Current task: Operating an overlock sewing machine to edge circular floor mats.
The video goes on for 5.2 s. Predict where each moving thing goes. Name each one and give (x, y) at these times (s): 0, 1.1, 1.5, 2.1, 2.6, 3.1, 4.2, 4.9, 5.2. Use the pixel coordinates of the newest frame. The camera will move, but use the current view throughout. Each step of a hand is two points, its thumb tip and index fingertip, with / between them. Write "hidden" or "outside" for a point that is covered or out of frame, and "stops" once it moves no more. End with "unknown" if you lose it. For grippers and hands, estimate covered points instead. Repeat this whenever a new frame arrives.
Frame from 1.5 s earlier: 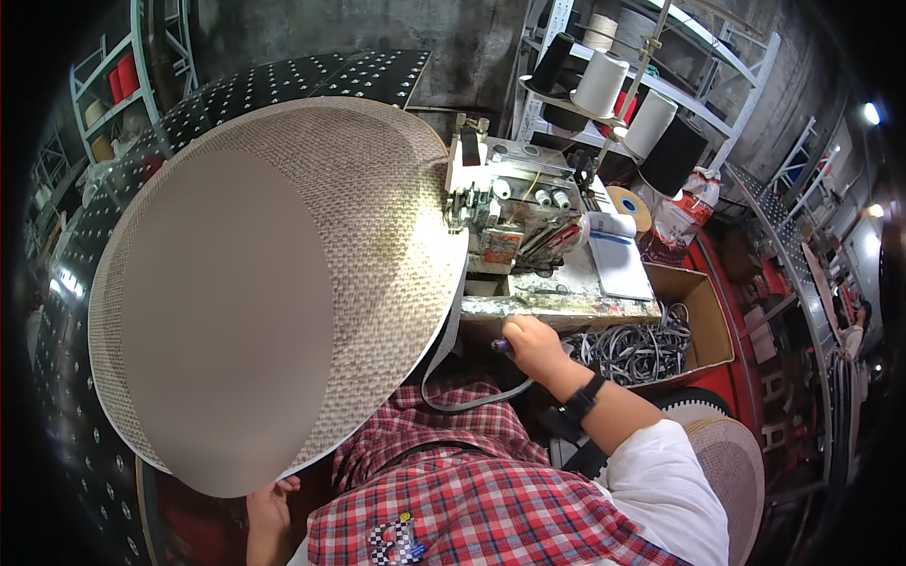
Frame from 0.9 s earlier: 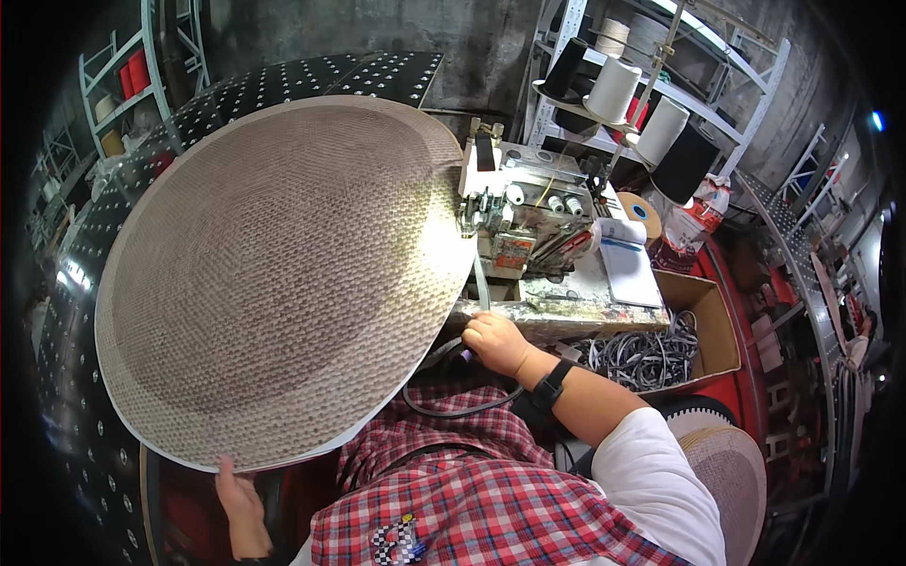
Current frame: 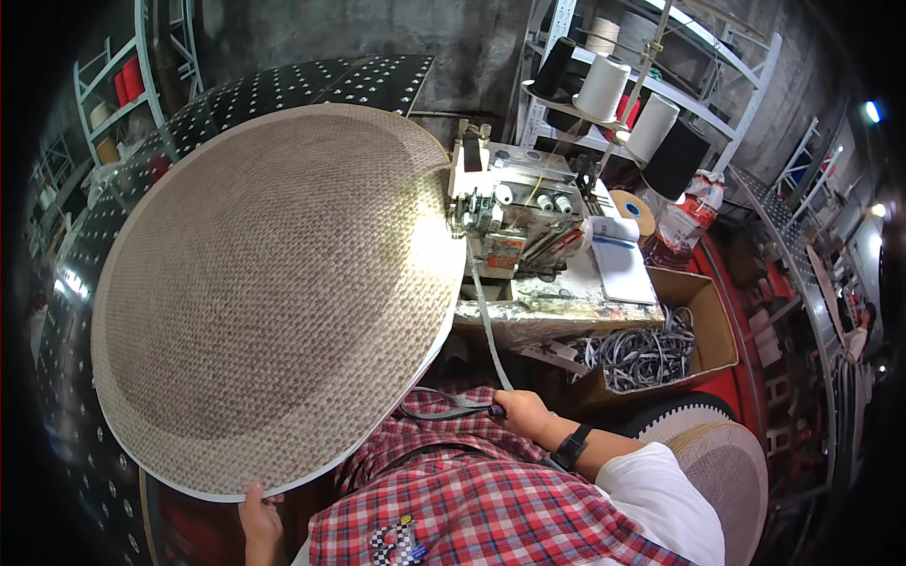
round brown woven mat: (276, 290) (252, 310) (252, 310) (237, 319) (238, 311) (235, 306) (196, 324) (189, 321) (193, 316)
long gray trim strip: (478, 396) (436, 408) (428, 425) (435, 427) (437, 441) (413, 438) (367, 480) (371, 449) (379, 442)
small dark thread snips: (495, 410) (483, 397) (469, 412) (447, 434) (459, 456) (429, 400) (374, 429) (387, 366) (393, 347)
left hand: (248, 485)/(251, 472) (206, 500)/(209, 485) (165, 491)/(171, 476) (228, 516)/(236, 508) (190, 498)/(196, 485) (160, 483)/(170, 469) (259, 484)/(281, 497) (301, 454)/(314, 471) (310, 443)/(324, 457)
right hand: (492, 416)/(499, 405) (489, 396)/(485, 387) (435, 357)/(436, 351) (456, 435)/(453, 425) (459, 467)/(459, 451) (443, 390)/(440, 380) (347, 445)/(357, 437) (355, 374)/(355, 359) (363, 357)/(365, 346)

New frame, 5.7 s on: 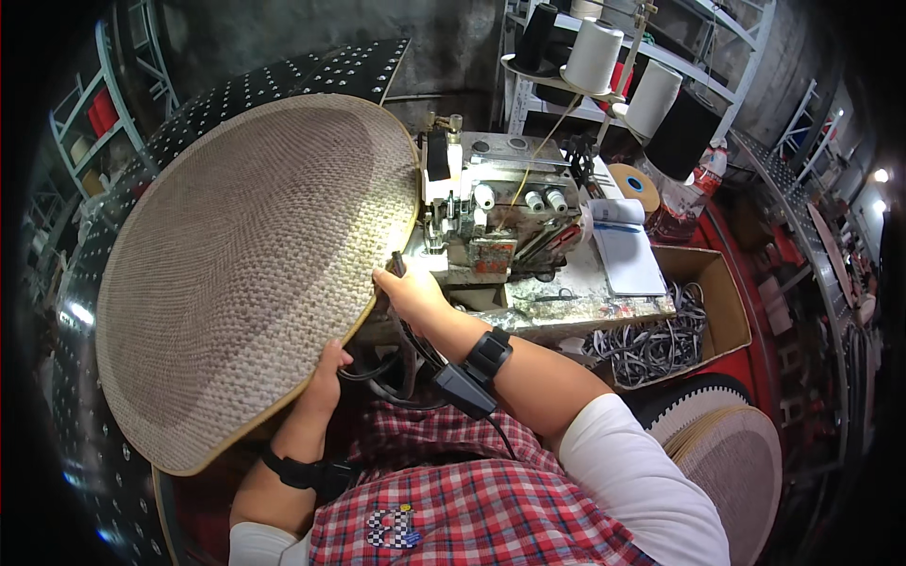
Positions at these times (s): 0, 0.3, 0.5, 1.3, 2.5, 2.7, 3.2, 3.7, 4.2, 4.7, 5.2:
round brown woven mat: (255, 272) (250, 277) (258, 273) (258, 273) (237, 243) (237, 243) (236, 239) (200, 252) (152, 320) (278, 329) hidden
long gray trim strip: (396, 368) (502, 340) (706, 272) (663, 329) hidden hidden hidden hidden hidden hidden hidden
small dark thread snips: (398, 265) (604, 270) hidden hidden (395, 241) (395, 239) (392, 237) (376, 227) (266, 252) (433, 243) (796, 515)
left hand: (332, 341)/(342, 355) (334, 411)/(341, 424) (357, 435)/(361, 442) (397, 381)/(393, 370) (373, 238)/(375, 226) (371, 238)/(373, 225) (371, 236)/(374, 224) (306, 224)/(313, 210) (236, 393)/(242, 391) (138, 417)/(134, 406) (185, 384)/(239, 293)
right hand: (381, 264)/(384, 275) (580, 264)/(569, 266) (810, 208)/(789, 203) (702, 260)/(704, 262) (404, 227)/(389, 247) (404, 225)/(387, 245) (406, 222)/(388, 244) (353, 225)/(369, 226) (263, 272)/(278, 244) (430, 269)/(448, 229) (798, 498)/(796, 503)

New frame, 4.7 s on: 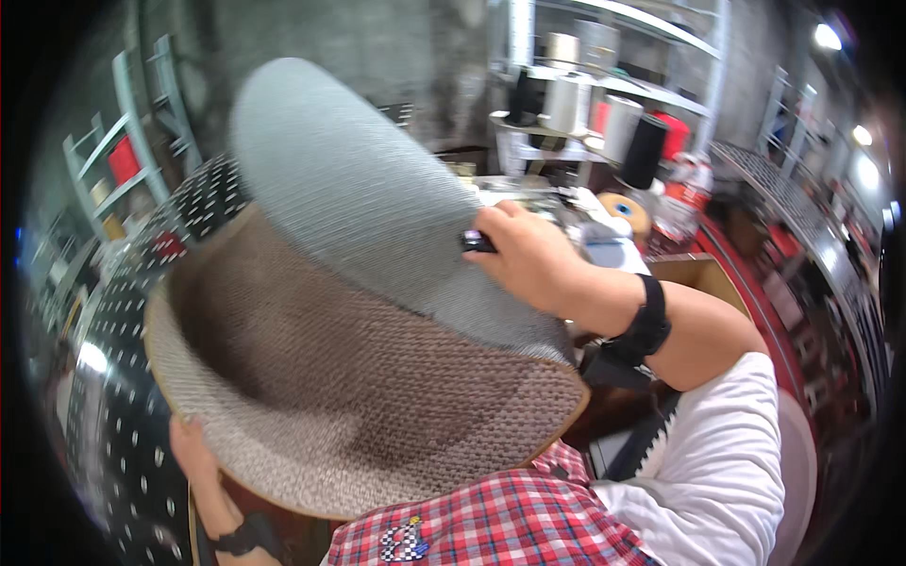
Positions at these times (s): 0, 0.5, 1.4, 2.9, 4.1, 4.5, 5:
round brown woven mat: (361, 318) (816, 356) (751, 508) hidden hidden hidden hidden
small dark thread snips: (477, 242) (823, 445) outside hidden hidden hidden hidden
left hand: (194, 419)/(190, 409) (338, 304)/(371, 261) (491, 396)/(498, 391) (276, 478)/(284, 478) unknown
right hand: (476, 257)/(485, 234) (819, 429)/(820, 435) outside (317, 325)/(324, 317) unknown

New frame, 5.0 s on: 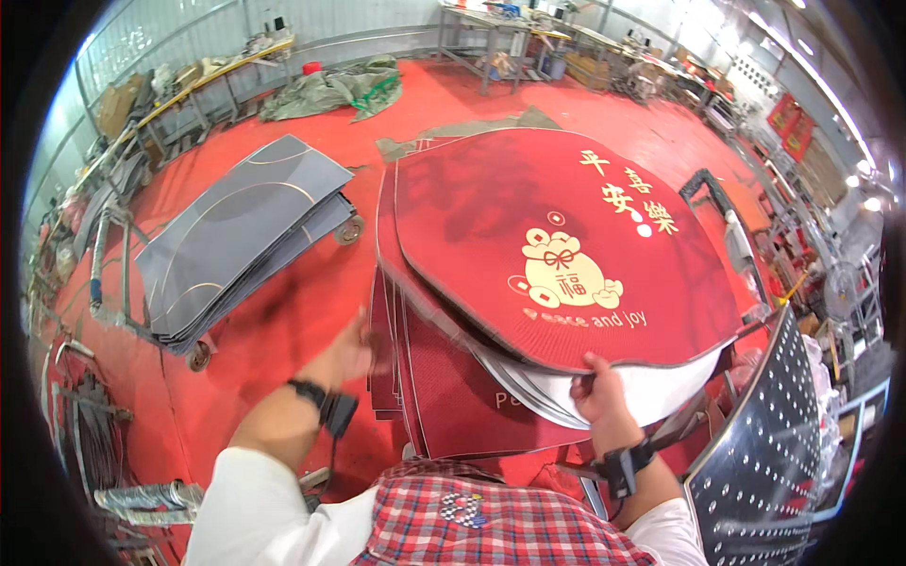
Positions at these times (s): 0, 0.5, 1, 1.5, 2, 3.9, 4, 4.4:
bunch of red printed mats: (559, 255) (624, 318) (609, 380) (670, 436) (780, 374) (704, 359) stops
stack of round white floral mats: (623, 389) (623, 389) (623, 389) (623, 389) (623, 389) (575, 255) (577, 234) (568, 258)
left hand: (365, 312)/(385, 334) (397, 293)/(432, 298) (427, 321)/(432, 331) (470, 411)/(503, 376) (702, 293)/(705, 269) (487, 299)/(477, 276) (522, 285)/(530, 268) (460, 288)/(441, 284)
right hand: (588, 355)/(588, 362) (759, 466)/(751, 456) (733, 491)/(730, 491) outside/(741, 561) unknown

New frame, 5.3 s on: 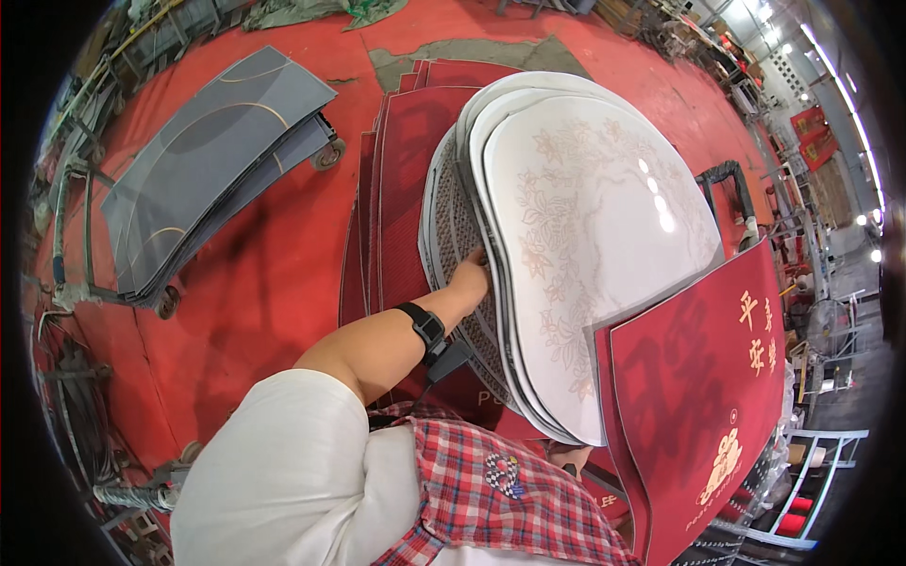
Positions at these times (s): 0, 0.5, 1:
stack of round white floral mats: (592, 248) (639, 233) (638, 248)
left hand: (493, 261)/(492, 252) (521, 250)/(533, 253) (489, 272)/(496, 267)
right hand: (588, 434)/(579, 423) (589, 429)/(587, 417) (608, 433)/(596, 415)

